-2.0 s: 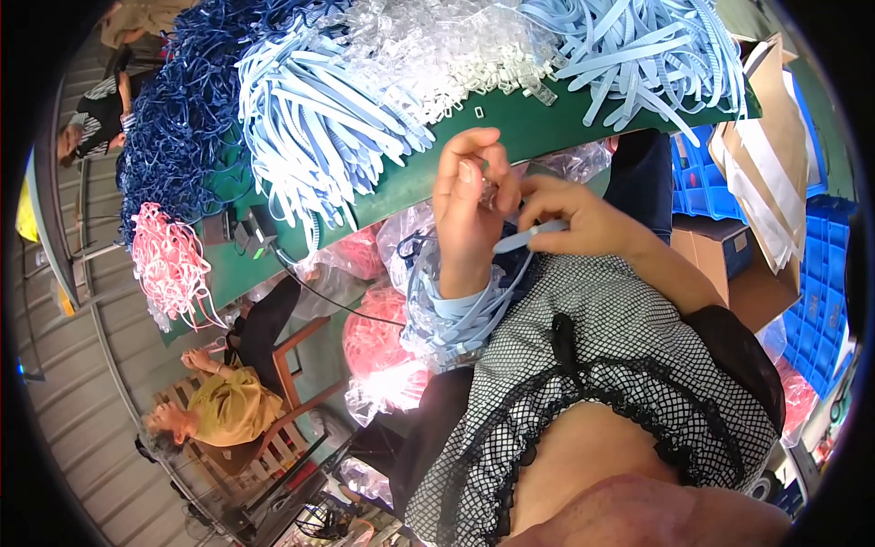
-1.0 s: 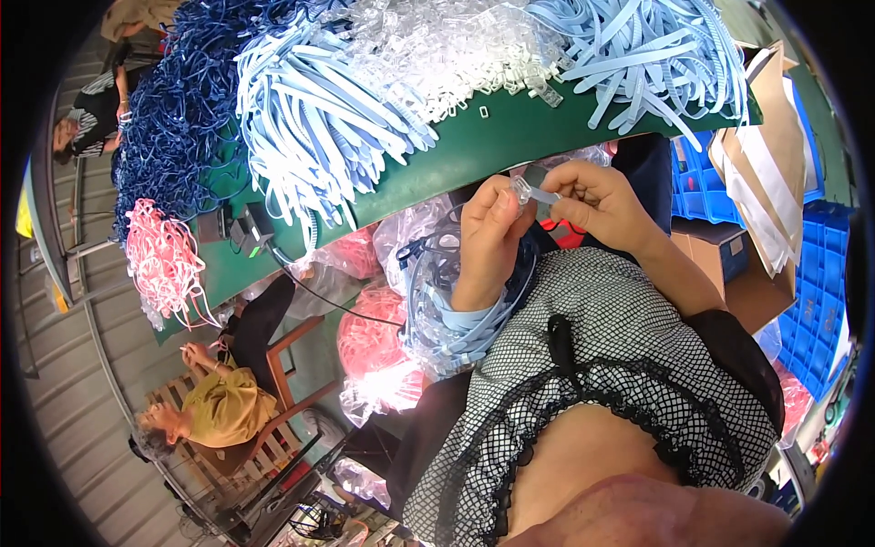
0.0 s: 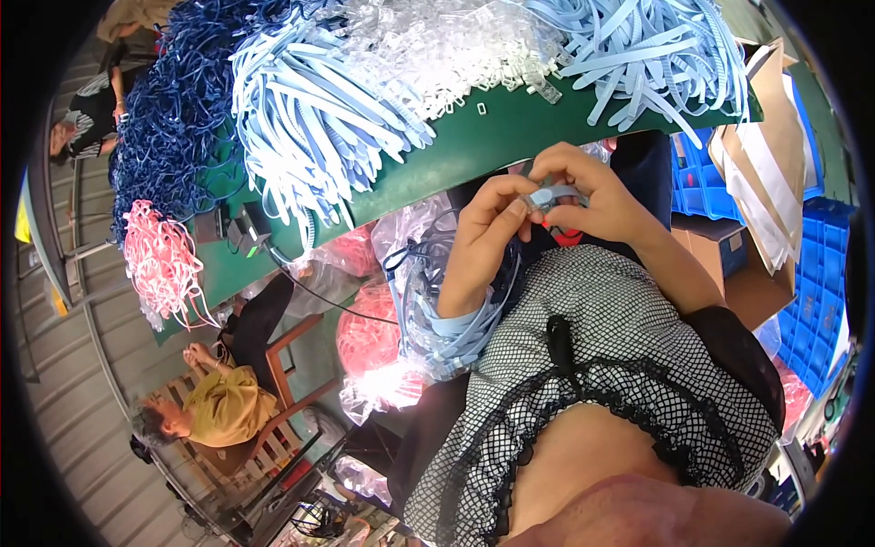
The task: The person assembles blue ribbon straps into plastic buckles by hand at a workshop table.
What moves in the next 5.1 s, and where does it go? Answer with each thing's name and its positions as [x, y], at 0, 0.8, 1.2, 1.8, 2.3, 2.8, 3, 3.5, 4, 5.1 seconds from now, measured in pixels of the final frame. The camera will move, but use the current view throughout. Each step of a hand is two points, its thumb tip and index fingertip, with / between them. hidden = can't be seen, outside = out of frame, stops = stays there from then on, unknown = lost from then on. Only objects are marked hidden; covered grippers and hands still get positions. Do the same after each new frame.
light blue strap: [552, 194] [546, 212] [540, 198] [537, 207] [532, 204] [534, 210] [532, 206] [542, 211] [513, 214] hidden
clear plastic buckle: [528, 204] [522, 224] [524, 213] [523, 214] [524, 209] [516, 225] [514, 220] [520, 226] [499, 235] hidden
small white plastic loop: hidden [538, 213] [530, 207] [531, 208] [529, 202] [533, 211] [527, 210] [538, 213] [511, 217] hidden
left hand: [526, 201]/[532, 192] [516, 217]/[526, 219] [522, 215]/[539, 209] [527, 216]/[538, 205] [529, 211]/[530, 203] [542, 216]/[528, 200] [537, 217]/[526, 199] [515, 220]/[530, 224] [497, 236]/[520, 234] [488, 186]/[504, 167]
right hand: [547, 209]/[543, 193] [543, 224]/[535, 207] [548, 203]/[540, 180] [546, 212]/[537, 195] [546, 199]/[542, 191] [553, 195]/[554, 193] [553, 195]/[551, 190] [541, 228]/[533, 204] [518, 221]/[509, 208] outside

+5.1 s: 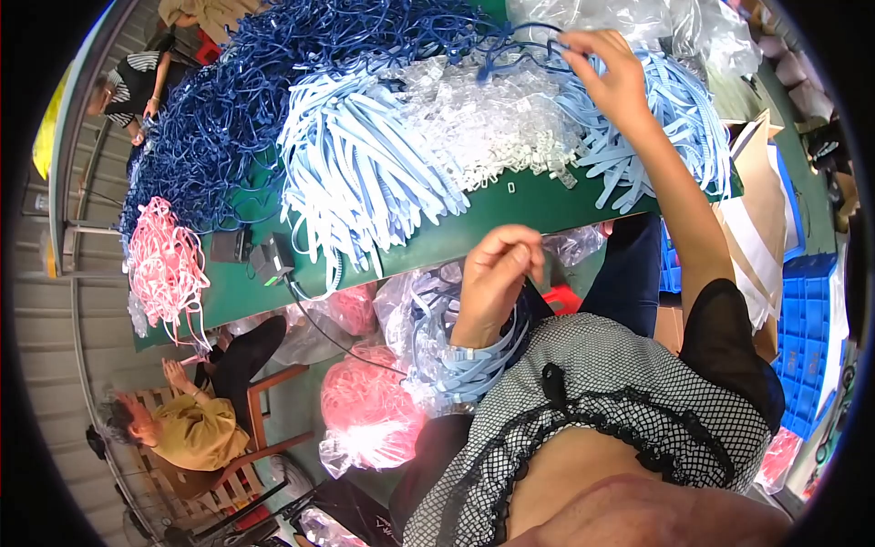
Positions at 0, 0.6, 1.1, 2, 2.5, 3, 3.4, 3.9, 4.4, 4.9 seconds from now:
navy blue cord: [517, 49] [550, 248] [558, 258] [547, 258] [563, 267] [579, 303] [573, 301] [580, 316] [577, 285] [525, 273]
light blue strap: hidden hidden hidden [571, 280] [592, 299] [587, 326] [575, 287] [619, 239] [585, 239] [573, 207]
left hand: [516, 247]/[529, 234] [537, 230]/[557, 231] [540, 255]/[559, 241] [548, 268]/[554, 242] [562, 278]/[567, 248] [573, 316]/[580, 301] [567, 306]/[575, 295] [563, 304]/[577, 299] [567, 279]/[572, 281] [515, 207]/[508, 202]
right hand: [571, 54]/[564, 40] [582, 293]/[577, 288] [607, 160]/[601, 152] [571, 273]/[563, 271] [574, 266]/[569, 274] [585, 289]/[577, 291] [585, 256]/[584, 253] [654, 164]/[637, 176] [575, 198]/[578, 196] [581, 210]/[578, 221]

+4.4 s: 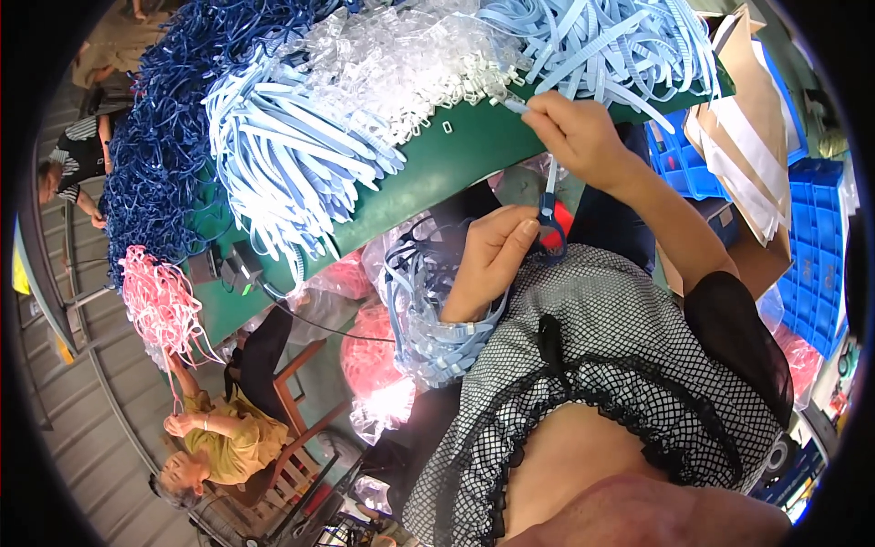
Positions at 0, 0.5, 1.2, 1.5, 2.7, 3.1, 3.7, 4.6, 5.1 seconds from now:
navy blue cord: [550, 228] [486, 226] hidden hidden hidden hidden hidden hidden hidden
light blue strap: [551, 171] [529, 136] [502, 155] [543, 155] [532, 162] [538, 188] [536, 195] [534, 207] [517, 203]
small white plastic loop: [447, 127] [446, 127] [505, 145] [529, 147] hidden [532, 184] [527, 194] [518, 210] [509, 207]
clear plastic buckle: [510, 102] [510, 102] [510, 102] [510, 102] [509, 163] [504, 184] [515, 198] [509, 224] [502, 225]
left hand: [536, 224]/[544, 222] [463, 148]/[453, 145] [498, 158]/[503, 153] [517, 155]/[521, 159] [484, 159]/[506, 162] [478, 180]/[503, 183] [513, 198]/[515, 191] [506, 215]/[509, 218] [515, 214]/[515, 208]
right hand: [528, 126]/[532, 122] [538, 138]/[538, 151] [520, 161]/[523, 157] [531, 167]/[531, 146] [547, 171]/[539, 156] [534, 202]/[523, 187] [542, 185]/[546, 187] [527, 224]/[524, 204] [529, 206]/[529, 190]

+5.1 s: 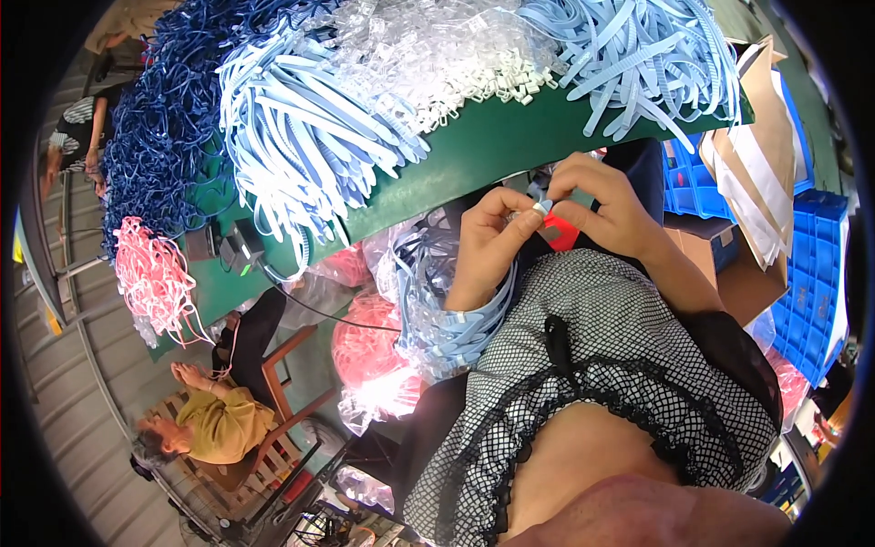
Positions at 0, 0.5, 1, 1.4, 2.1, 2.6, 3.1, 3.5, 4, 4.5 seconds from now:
light blue strap: [543, 204] [536, 218] [538, 209] [536, 216] [497, 267] hidden hidden hidden hidden hidden
clear plastic buckle: [526, 225] [519, 226] [510, 219] [503, 230] hidden hidden hidden hidden hidden hidden
navy blue cord: hidden hidden hidden hidden hidden [501, 261] [431, 215] [437, 216] [497, 211] [518, 214]
light blue strap: hidden hidden hidden hidden hidden hidden hidden [520, 257] [531, 231] [543, 232]
clear plastic buckle: hidden hidden hidden hidden hidden [428, 242] [404, 253] [421, 262] [484, 258] [519, 261]
left hand: [540, 215]/[539, 209] [544, 223]/[532, 208] [515, 222]/[523, 218] [502, 230]/[515, 224] [434, 225]/[451, 208] [453, 246]/[451, 208] [418, 238]/[426, 206] [442, 240]/[435, 209] [502, 236]/[493, 207] [515, 240]/[505, 206]
right hand: [555, 208]/[557, 193] [555, 206]/[559, 207] [541, 211]/[541, 191] [534, 230]/[529, 208] [530, 282]/[529, 253] [389, 215]/[369, 212] [360, 167]/[347, 168] [476, 227]/[470, 223] [516, 215]/[510, 221] [526, 212]/[518, 219]

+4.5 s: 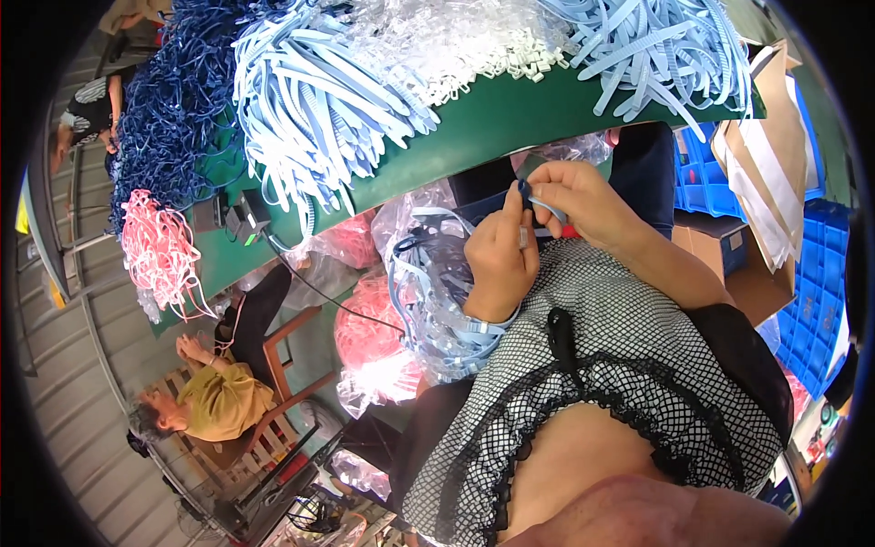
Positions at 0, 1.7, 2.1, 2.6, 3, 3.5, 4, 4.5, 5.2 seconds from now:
navy blue cord: [525, 190] [579, 232] [577, 204] [600, 219] [573, 182] [582, 202] hidden hidden hidden
light blue strap: [550, 209] [597, 167] [569, 131] [609, 131] [575, 134] [593, 149] [596, 130] [549, 147] [547, 173]
clear plastic buckle: [524, 238] [530, 240] [532, 210] hidden hidden hidden [420, 123] [446, 155] [485, 181]
small white plastic loop: hidden hidden hidden hidden hidden hidden hidden [505, 147] [533, 169]
left hand: [521, 217]/[511, 180] [562, 233]/[569, 220] [567, 208]/[569, 201] [477, 89]/[471, 63] [484, 83]/[487, 57] [503, 104]/[513, 82] [460, 95]/[449, 80] [482, 138]/[480, 115] [533, 170]/[537, 165]
right hand: [533, 188]/[525, 195] [611, 117]/[592, 142] [571, 136]/[576, 136] [622, 136]/[623, 137] [588, 141]/[591, 141] [607, 157]/[614, 158] [611, 139]/[606, 130] [552, 153]/[550, 142] [548, 182]/[548, 174]

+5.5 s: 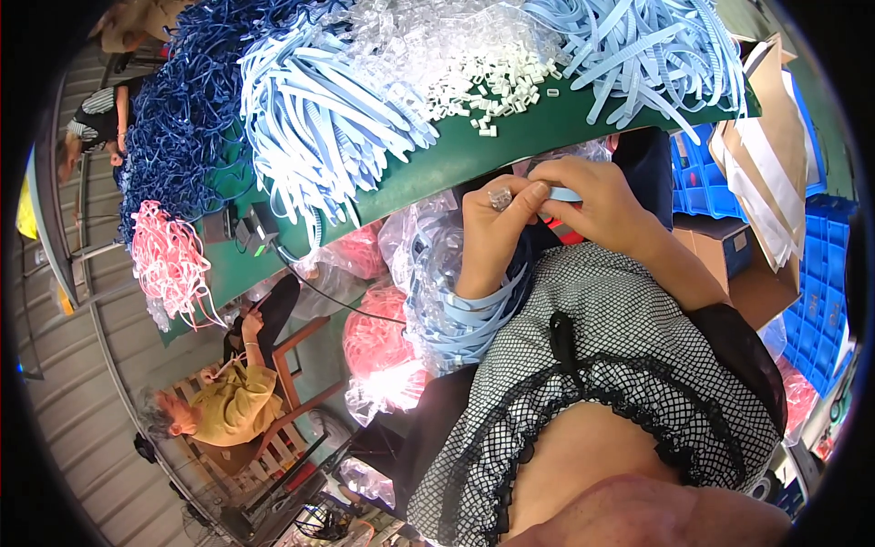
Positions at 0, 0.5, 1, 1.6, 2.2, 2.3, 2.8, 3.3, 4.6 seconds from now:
light blue strap: [563, 194] [563, 182] [557, 177] [561, 185] [564, 198] [565, 202] [558, 207] [550, 191] [557, 206]
clear plastic buckle: [499, 198] [488, 189] [525, 183] [533, 191] [540, 208] [540, 212] [533, 226] [536, 202] [542, 223]
small white plastic loop: [547, 179] [571, 181] [571, 176] [550, 183] [552, 195] [552, 197] [553, 208] [543, 196] [552, 212]
left hand: [541, 187]/[544, 192] [517, 189]/[520, 176] [519, 189]/[539, 186] [516, 191]/[532, 198] [535, 204]/[544, 194] [534, 205]/[545, 199] [527, 210]/[532, 214] [542, 206]/[542, 186] [529, 215]/[545, 218]
right hand: [542, 203]/[543, 181] [566, 197]/[567, 175] [566, 185]/[561, 168] [553, 193]/[548, 176] [557, 212]/[554, 193] [554, 220]/[547, 193] [558, 219]/[551, 202] [557, 192]/[554, 179] [569, 193]/[568, 192]

